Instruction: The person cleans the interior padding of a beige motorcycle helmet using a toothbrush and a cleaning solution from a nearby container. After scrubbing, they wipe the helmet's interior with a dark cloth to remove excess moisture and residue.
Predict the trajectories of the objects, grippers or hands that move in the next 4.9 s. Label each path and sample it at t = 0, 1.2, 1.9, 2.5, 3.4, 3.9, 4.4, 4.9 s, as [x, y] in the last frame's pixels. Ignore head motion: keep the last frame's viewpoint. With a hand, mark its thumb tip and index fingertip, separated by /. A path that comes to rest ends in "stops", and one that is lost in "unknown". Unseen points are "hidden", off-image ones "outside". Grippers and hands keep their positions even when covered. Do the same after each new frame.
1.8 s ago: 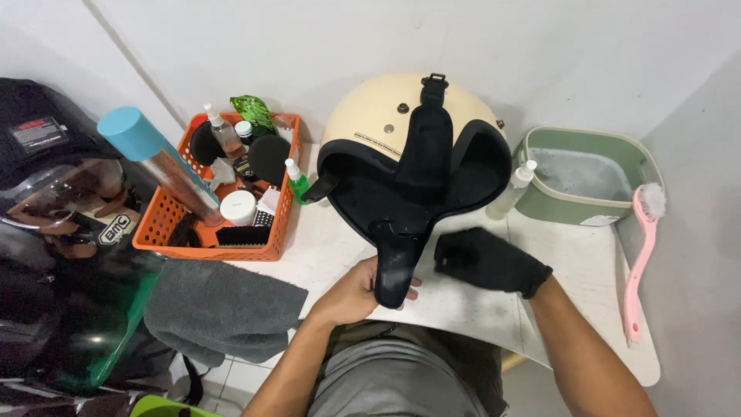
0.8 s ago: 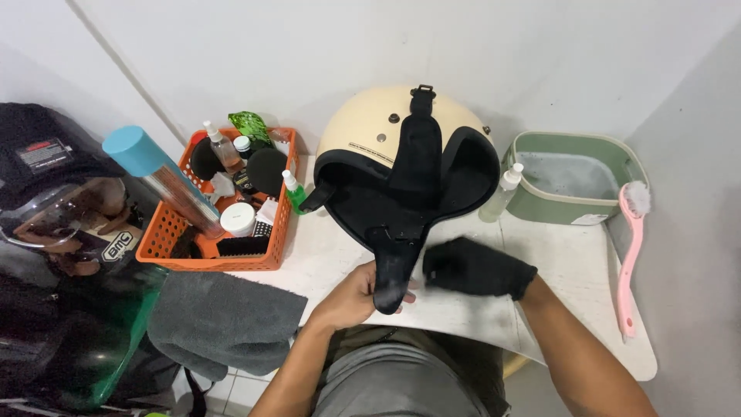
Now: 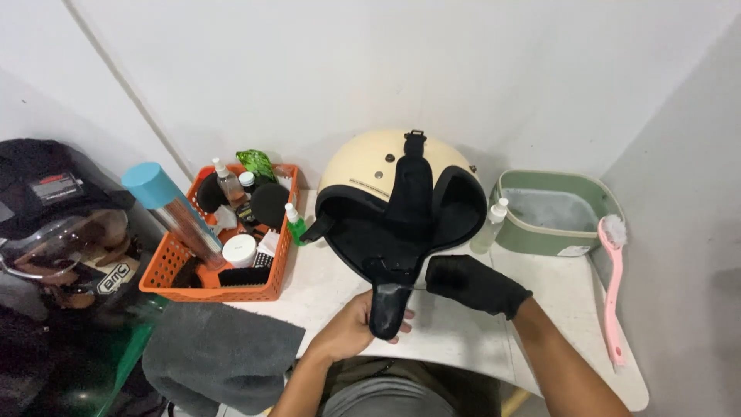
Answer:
clear-handled toothbrush: [421, 287] [427, 287] [424, 308] [430, 280] [429, 304] [433, 300] [438, 284] [442, 275]
left hand: [399, 328]/[408, 299] [397, 326]/[406, 304] [398, 325]/[410, 308] [400, 322]/[410, 303] [401, 337]/[410, 314] stops
right hand: [428, 283]/[439, 292] [434, 284]/[444, 288] [429, 308]/[443, 304] [437, 281]/[445, 284] [436, 302]/[436, 298] [444, 296]/[440, 291] [447, 282]/[443, 276] [456, 282]/[455, 274]

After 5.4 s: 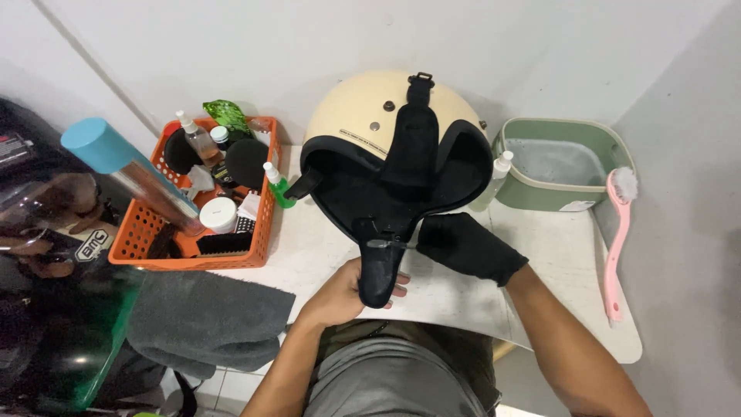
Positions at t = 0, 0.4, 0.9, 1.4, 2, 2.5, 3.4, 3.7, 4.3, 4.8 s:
clear-handled toothbrush: [410, 246] [403, 233] [401, 229] [409, 248] [410, 253] [411, 263] [415, 266] [418, 268] [426, 252] [437, 235]
right hand: [423, 247]/[422, 241] [408, 234]/[404, 231] [404, 234]/[402, 232] [416, 248]/[416, 242] [418, 253]/[418, 250] [420, 266]/[419, 262] [424, 264]/[424, 260] [426, 264]/[428, 262] [435, 252]/[438, 247] [449, 240]/[449, 232]

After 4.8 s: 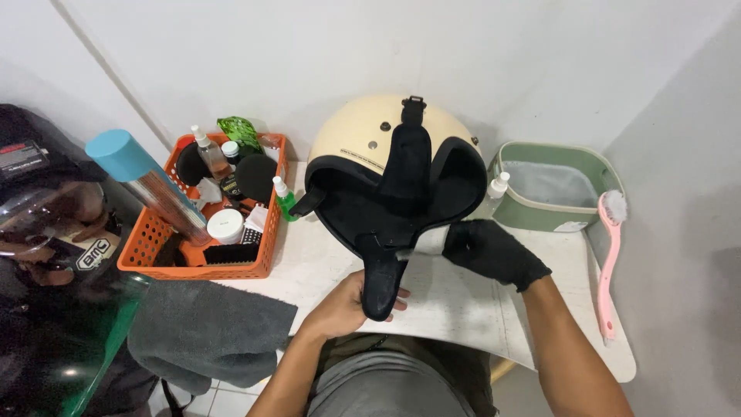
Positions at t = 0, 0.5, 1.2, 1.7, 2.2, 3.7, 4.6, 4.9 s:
clear-handled toothbrush: [438, 250] [435, 252] [434, 254] [433, 255] [430, 265] [433, 253] stops
left hand: [399, 318]/[402, 297] [392, 304]/[403, 290] [393, 308]/[402, 288] [391, 310]/[403, 287] [392, 312]/[403, 282] [394, 313]/[399, 293] stops
right hand: [449, 256]/[449, 248] [441, 253]/[447, 257] [439, 254]/[449, 259] [440, 257]/[454, 260] [438, 263]/[453, 267] [439, 253]/[439, 250] [445, 253]/[443, 243] [437, 251]/[436, 246]

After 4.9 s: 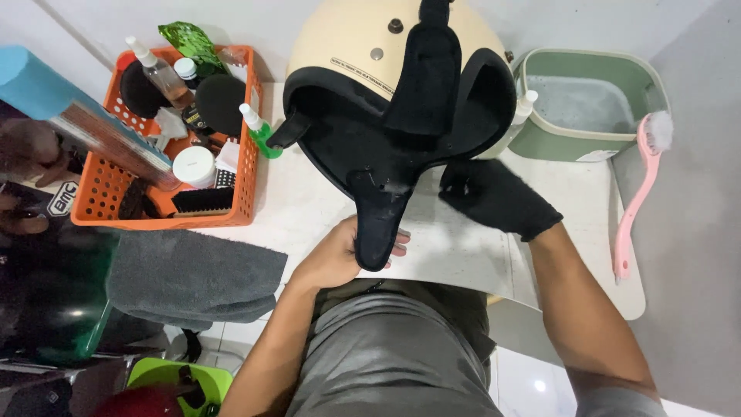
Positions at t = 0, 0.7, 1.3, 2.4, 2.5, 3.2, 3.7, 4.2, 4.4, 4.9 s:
clear-handled toothbrush: [434, 191] [437, 192] [429, 213] [427, 195] [422, 213] [410, 208] stops
right hand: [443, 192]/[442, 187] [445, 198]/[448, 190] [439, 211]/[443, 208] [438, 198]/[439, 194] [428, 217]/[434, 215] [418, 208]/[420, 203] [425, 210]/[426, 204] [424, 206]/[424, 201] [424, 208]/[425, 205] [421, 213]/[425, 207]

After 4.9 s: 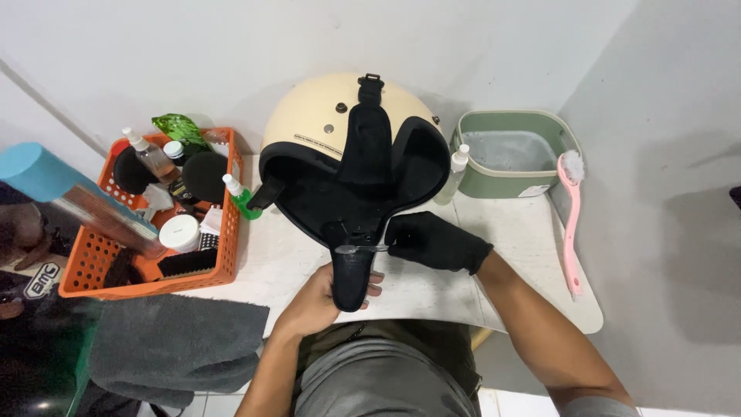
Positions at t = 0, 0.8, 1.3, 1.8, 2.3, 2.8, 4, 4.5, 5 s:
clear-handled toothbrush: [380, 248] [384, 234] [376, 230] [375, 229] [370, 229] [369, 227] [373, 229] [373, 231] [369, 237]
left hand: [369, 299]/[377, 278] [368, 299]/[374, 278] [369, 301]/[373, 281] [369, 300]/[373, 281] [369, 302]/[374, 280] [370, 301]/[374, 278] [370, 303]/[369, 286] stops
right hand: [389, 250]/[392, 244] [392, 237]/[390, 234] [381, 234]/[377, 225] [382, 229]/[377, 221] [377, 228]/[376, 229] [379, 229]/[381, 231] [380, 233]/[378, 229] [379, 237]/[375, 231] [375, 239]/[371, 236]

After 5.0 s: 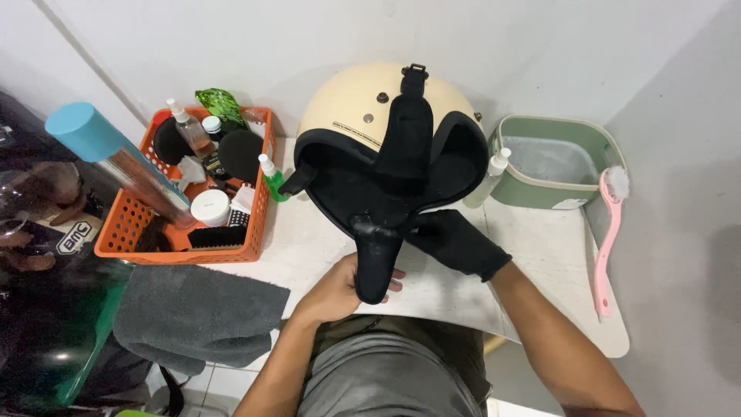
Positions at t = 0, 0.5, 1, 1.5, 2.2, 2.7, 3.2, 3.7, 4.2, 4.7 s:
clear-handled toothbrush: [397, 232] [399, 240] [401, 246] [401, 251] [406, 263] [409, 271] [426, 249] [577, 120] [548, 165] [572, 162]
left hand: [394, 295]/[393, 281] [393, 294]/[395, 280] [396, 294]/[394, 283] [391, 292]/[399, 274] [388, 292]/[399, 270] [390, 295]/[394, 277] [390, 294]/[397, 275] [384, 292]/[400, 275] [386, 298]/[401, 275] [382, 283]/[401, 269]
right hand: [403, 234]/[399, 231] [411, 239]/[408, 239] [412, 246]/[406, 243] [414, 251]/[406, 244] [416, 261]/[410, 259] [417, 267]/[413, 266] [440, 243]/[442, 237] [570, 148]/[579, 143] [529, 156]/[524, 162] [570, 145]/[566, 145]

